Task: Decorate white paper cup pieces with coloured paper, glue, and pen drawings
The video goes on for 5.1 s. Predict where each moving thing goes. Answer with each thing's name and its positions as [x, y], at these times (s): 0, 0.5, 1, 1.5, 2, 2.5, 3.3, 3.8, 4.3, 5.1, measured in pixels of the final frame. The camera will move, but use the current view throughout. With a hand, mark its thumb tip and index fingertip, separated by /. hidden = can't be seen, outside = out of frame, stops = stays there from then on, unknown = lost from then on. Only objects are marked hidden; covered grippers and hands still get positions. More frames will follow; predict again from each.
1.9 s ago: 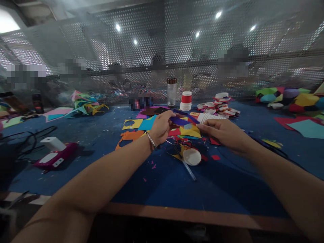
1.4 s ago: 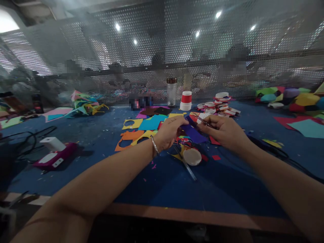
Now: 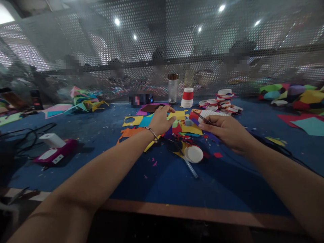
purple paper strip: [211, 136] [208, 128] [205, 133] [207, 137] [205, 136] [204, 138] [193, 134] [189, 133] [179, 132] [175, 133]
left hand: [176, 121]/[176, 115] [199, 121]/[196, 123] [207, 122]/[198, 125] [216, 125]/[199, 127] [214, 125]/[197, 128] [212, 129]/[197, 128] [205, 126]/[194, 126] [201, 126]/[193, 126] [200, 123]/[194, 127] [200, 124]/[192, 128]
right hand: [193, 127]/[200, 129] [196, 121]/[206, 127] [202, 114]/[209, 129] [201, 115]/[211, 131] [201, 114]/[211, 132] [201, 115]/[211, 133] [199, 117]/[212, 132] [201, 116]/[211, 132] [200, 119]/[213, 133] [202, 116]/[213, 132]

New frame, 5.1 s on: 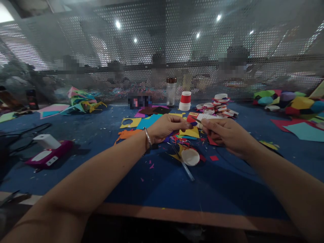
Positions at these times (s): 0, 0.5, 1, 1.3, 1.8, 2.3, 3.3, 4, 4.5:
purple paper strip: [172, 136] [181, 138] [194, 141] [197, 133] [200, 130] [203, 133] [207, 135] [200, 130] [195, 124]
small dark scissors: [201, 123] [200, 120] [209, 118] [209, 116] [202, 123] [203, 123] [201, 122] [204, 122] [205, 122]
left hand: [196, 128]/[188, 131] [204, 135]/[191, 130] [200, 140]/[198, 137] [204, 137]/[194, 132] [201, 124]/[191, 125] [202, 126]/[194, 128] [201, 125]/[192, 129] [196, 121]/[189, 121] [193, 118]/[187, 119]
right hand: [198, 119]/[209, 135] [201, 116]/[203, 132] [196, 124]/[204, 128] [196, 123]/[205, 128] [194, 122]/[207, 134] [194, 124]/[209, 136] [194, 123]/[209, 137] [195, 122]/[213, 136] [196, 122]/[213, 135]

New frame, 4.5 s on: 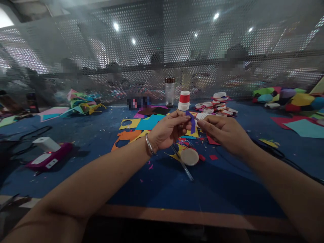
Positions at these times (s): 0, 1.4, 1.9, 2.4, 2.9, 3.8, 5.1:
purple paper strip: [192, 124] [186, 131] [187, 128] [190, 128] [205, 136] [193, 146] [188, 120]
left hand: [191, 117]/[185, 118] [199, 122]/[189, 124] [199, 123]/[190, 125] [199, 122]/[190, 125] [201, 124]/[189, 126] [206, 138]/[189, 123] [185, 116]/[176, 117]
right hand: [193, 121]/[211, 134] [195, 120]/[208, 136] [196, 120]/[212, 136] [197, 121]/[208, 136] [199, 116]/[210, 132] [193, 123]/[201, 131] [194, 121]/[200, 127]

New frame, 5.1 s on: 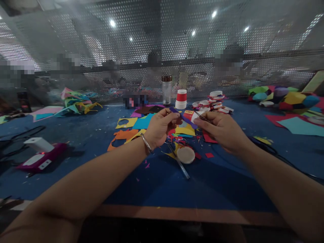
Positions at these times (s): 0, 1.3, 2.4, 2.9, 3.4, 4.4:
purple paper strip: [184, 118] [197, 134] stops
small dark scissors: [201, 117] [196, 122] stops
left hand: [182, 115]/[172, 115] [201, 129]/[186, 130] [196, 128]/[185, 124] [199, 131]/[185, 127] [200, 131]/[185, 127] [194, 129]/[184, 126]
right hand: [190, 119]/[196, 125] [190, 121]/[202, 136] [187, 122]/[202, 135] [188, 121]/[201, 135] [188, 121]/[205, 135] [187, 123]/[205, 134]

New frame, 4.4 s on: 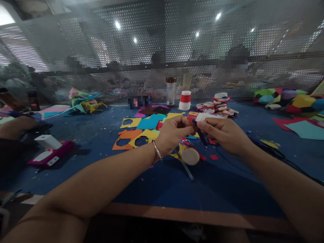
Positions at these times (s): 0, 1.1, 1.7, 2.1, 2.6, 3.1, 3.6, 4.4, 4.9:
purple paper strip: [201, 135] [192, 123] [196, 109] [191, 110] [187, 120] [193, 122] [194, 122] [181, 127] [166, 131]
small dark scissors: [199, 123] [201, 130] [202, 138] [206, 126] [205, 124] [204, 125] [205, 125] [206, 133] [204, 139]
left hand: [199, 130]/[189, 127] [192, 123]/[188, 121] [197, 122]/[191, 127] [196, 128]/[191, 118] [192, 131]/[196, 109] [196, 135]/[200, 112] [197, 136]/[201, 112] [186, 138]/[186, 113] [170, 159]/[171, 135]
right hand: [193, 124]/[210, 136] [191, 128]/[208, 138] [192, 142]/[200, 142] [196, 127]/[202, 132] [193, 124]/[201, 133] [194, 126]/[202, 133] [195, 127]/[205, 134] [198, 137]/[207, 142] [196, 142]/[206, 146]

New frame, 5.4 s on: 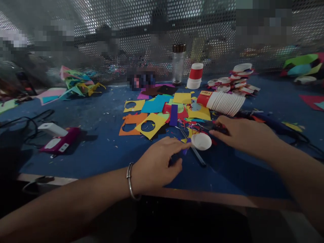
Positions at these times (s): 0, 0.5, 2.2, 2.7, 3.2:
clear pen: [197, 154] [197, 154] hidden hidden [217, 163]
small purple paper piece: [185, 150] hidden [175, 142] stops
left hand: [179, 159]/[195, 148] [179, 168]/[194, 155] [189, 173]/[190, 159] [184, 173]/[191, 163] [191, 198]/[187, 162]
right hand: [209, 133]/[218, 131] [209, 155]/[215, 155] unknown

